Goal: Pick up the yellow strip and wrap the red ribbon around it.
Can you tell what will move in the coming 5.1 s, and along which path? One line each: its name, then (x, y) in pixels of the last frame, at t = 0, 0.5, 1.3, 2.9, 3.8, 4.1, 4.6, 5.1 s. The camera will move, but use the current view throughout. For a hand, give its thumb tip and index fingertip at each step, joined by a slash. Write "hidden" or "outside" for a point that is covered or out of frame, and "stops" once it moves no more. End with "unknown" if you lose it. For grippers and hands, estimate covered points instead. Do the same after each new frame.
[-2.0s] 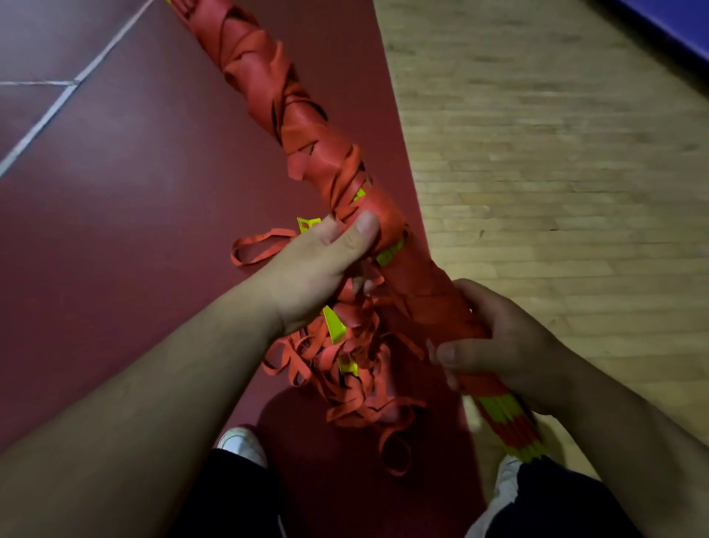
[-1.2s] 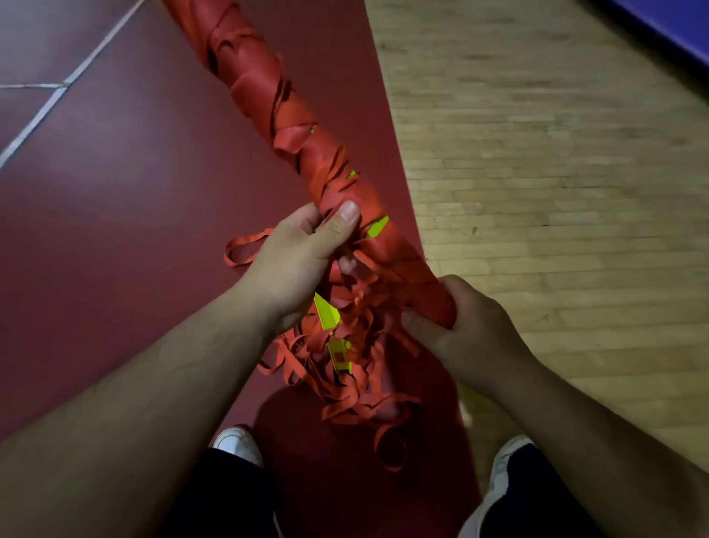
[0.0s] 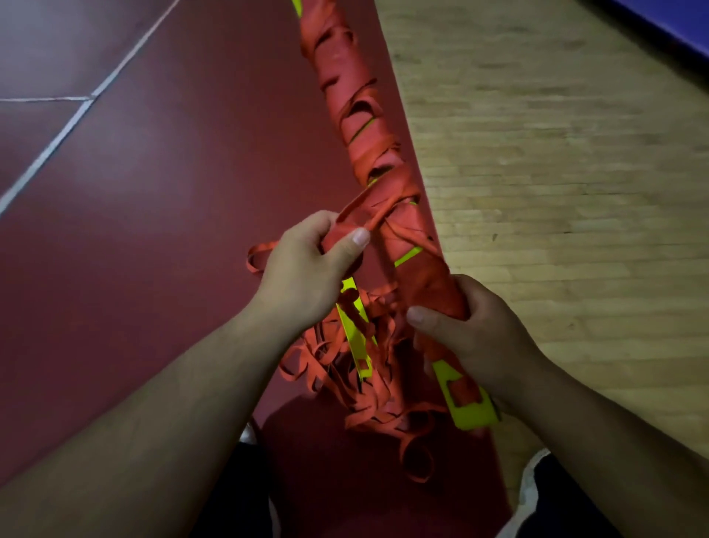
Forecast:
bundle of yellow strips wrapped in red ribbon: (385, 189) (413, 167) (497, 154) (503, 150) (455, 167) (453, 169) (459, 169) (440, 178)
loose red ribbon: (360, 355) (361, 346) (378, 333) (357, 327) (389, 345) (389, 353) (386, 338) (395, 339)
left hand: (362, 230)/(354, 240) (363, 224)/(350, 236) (396, 291)/(398, 282) (317, 277)/(313, 279) (424, 250)/(421, 264) (422, 256)/(427, 249) (383, 260)/(388, 287) (399, 246)/(439, 274)
right hand: (410, 313)/(417, 286) (430, 298)/(453, 273) (492, 273)/(513, 253) (492, 270)/(519, 249) (470, 289)/(487, 269) (470, 292)/(485, 270) (480, 290)/(498, 269) (479, 296)/(493, 260)

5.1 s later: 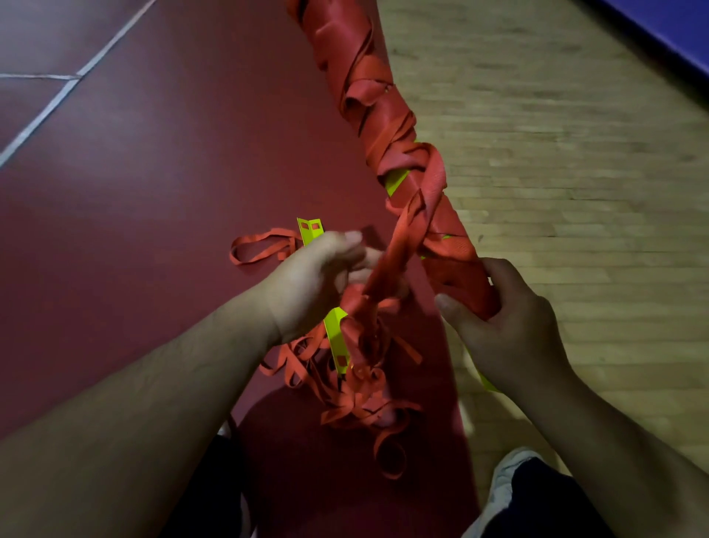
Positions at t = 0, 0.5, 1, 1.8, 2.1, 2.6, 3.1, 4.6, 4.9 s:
bundle of yellow strips wrapped in red ribbon: (410, 177) (411, 179) (397, 190) (381, 206) (365, 222) (354, 215) (369, 217) (424, 175) (425, 181)
loose red ribbon: (357, 338) (341, 345) (336, 346) (337, 356) (345, 366) (342, 358) (340, 356) (348, 344) (344, 350)
left hand: (365, 245)/(404, 274) (367, 224)/(371, 257) (362, 211)/(370, 240) (345, 194)/(379, 233) (358, 209)/(385, 243) (368, 219)/(375, 246) (370, 257)/(349, 269) (340, 265)/(364, 254) (362, 273)/(377, 268)
right hand: (443, 298)/(461, 263) (432, 300)/(446, 285) (430, 306)/(446, 280) (422, 315)/(410, 318) (424, 318)/(390, 359) (396, 328)/(422, 299) (415, 323)/(438, 297) (432, 288)/(456, 274) (435, 294)/(454, 283)

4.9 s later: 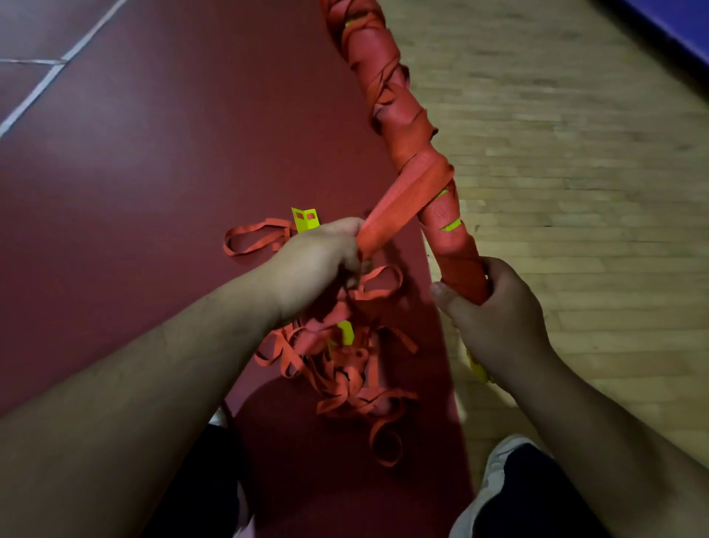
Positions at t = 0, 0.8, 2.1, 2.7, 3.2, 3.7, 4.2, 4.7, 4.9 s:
bundle of yellow strips wrapped in red ribbon: (421, 166) (380, 192) (389, 182) (399, 172) (409, 172) (412, 164) (428, 155) (388, 159) (413, 164)
loose red ribbon: (338, 338) (338, 353) (341, 339) (339, 339) (341, 339) (335, 331) (337, 322) (331, 322) (332, 326)
left hand: (356, 261)/(371, 255) (374, 218)/(388, 238) (358, 250)/(371, 256) (373, 267)/(375, 262) (363, 269)/(378, 266) (369, 233)/(353, 256) (346, 204)/(349, 250) (335, 199)/(363, 249) (368, 251)/(345, 225)
right hand: (431, 282)/(450, 271) (455, 284)/(374, 323) (420, 327)/(418, 317) (427, 319)/(423, 300) (437, 317)/(431, 296) (438, 311)/(436, 288) (445, 309)/(444, 290) (432, 309)/(429, 279) (445, 304)/(442, 276)

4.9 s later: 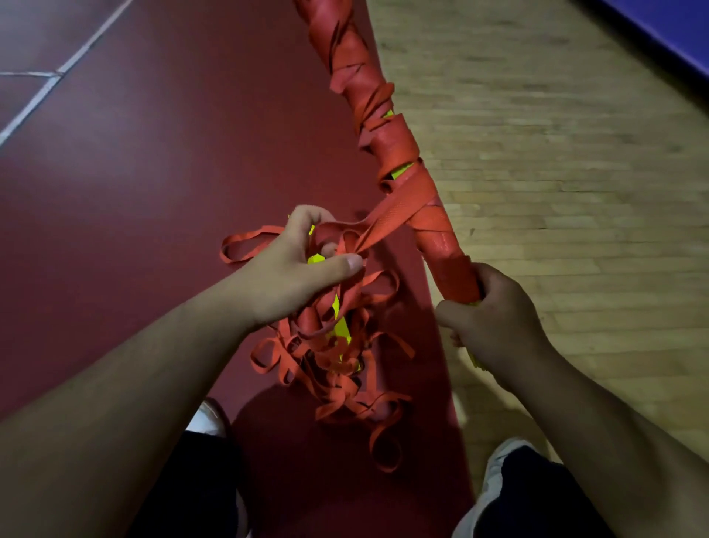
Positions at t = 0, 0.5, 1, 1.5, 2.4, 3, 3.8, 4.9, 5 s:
bundle of yellow strips wrapped in red ribbon: (403, 172) (422, 165) (426, 162) (435, 155) (428, 164) (456, 163) (443, 161) (427, 133) (433, 133)
loose red ribbon: (327, 333) (333, 331) (338, 334) (343, 326) (335, 311) (334, 318) (327, 316) (372, 320) (373, 315)
left hand: (361, 259)/(338, 233) (324, 220)/(317, 210) (331, 240)/(342, 214) (339, 326)/(317, 281) (261, 221)/(265, 201) (311, 283)/(299, 280) (289, 285)/(274, 263) (378, 268)/(378, 237) (394, 288)/(394, 254)
right hand: (438, 309)/(435, 281) (446, 303)/(443, 277) (450, 303)/(448, 278) (450, 299)/(447, 274) (459, 305)/(456, 282) (471, 297)/(470, 279) (465, 300)/(462, 271) (444, 303)/(432, 277) (440, 302)/(431, 276)

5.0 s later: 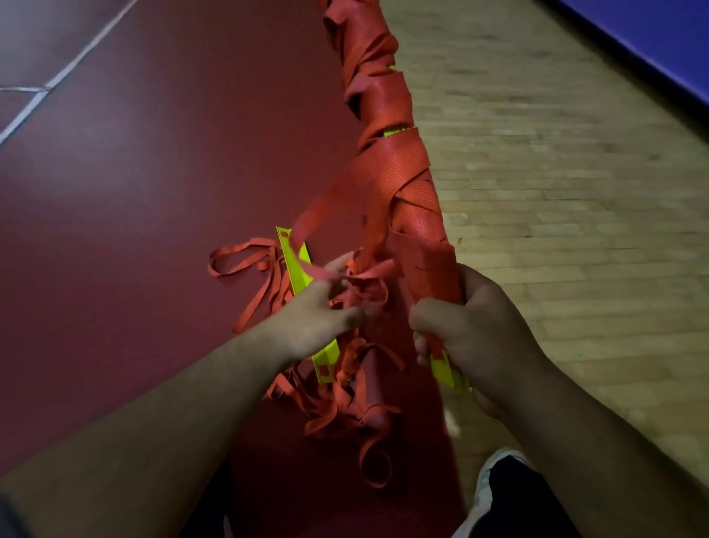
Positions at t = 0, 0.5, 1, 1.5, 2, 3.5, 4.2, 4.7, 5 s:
bundle of yellow strips wrapped in red ribbon: (399, 155) (424, 155) (423, 153) (426, 151) (498, 22) hidden hidden hidden (395, 99)
loose red ribbon: (349, 333) (345, 331) (318, 334) (314, 334) (332, 313) (321, 427) outside outside outside
left hand: (373, 304)/(373, 269) (341, 269)/(351, 296) (287, 296)/(292, 298) (275, 295)/(280, 294) (310, 41)/(328, 20) (298, 327)/(347, 267) (476, 173)/(478, 262) (479, 184)/(478, 291) unknown
right hand: (411, 321)/(403, 295) (432, 311)/(425, 286) (439, 305)/(433, 272) (442, 305)/(437, 277) (489, 299)/(486, 268) outside unknown

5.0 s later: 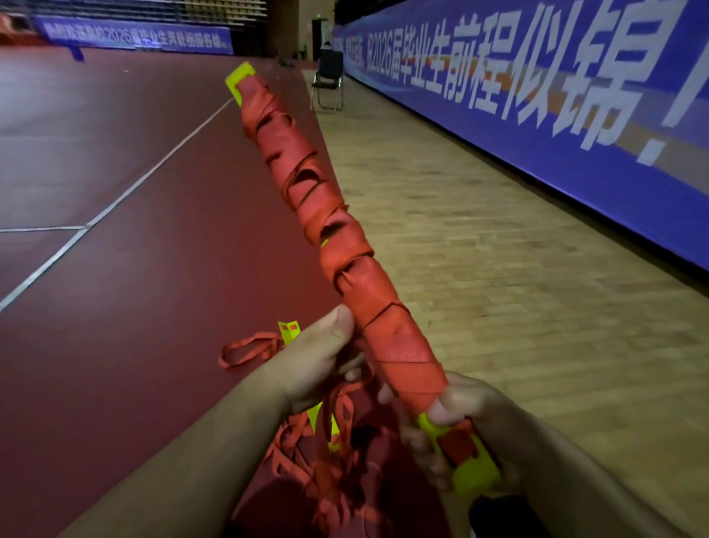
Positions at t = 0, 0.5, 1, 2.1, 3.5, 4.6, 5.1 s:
bundle of yellow strips wrapped in red ribbon: (352, 266) (321, 292) (324, 292) (306, 297) (324, 274) (323, 299) (341, 301)
loose red ribbon: (327, 444) (325, 415) (325, 389) (319, 396) (321, 390) (328, 396) (324, 395)
left hand: (354, 308)/(380, 332) (340, 302)/(346, 324) (335, 303)/(329, 321) (325, 303)/(325, 325) (326, 296)/(329, 320) (343, 322)/(331, 339) (332, 325)/(330, 345)
right hand: (435, 423)/(380, 407) (353, 372)/(362, 354) (365, 365)/(367, 348) (343, 360)/(346, 352) (348, 353)/(349, 341) (344, 373)/(363, 356) (368, 363)/(376, 357)

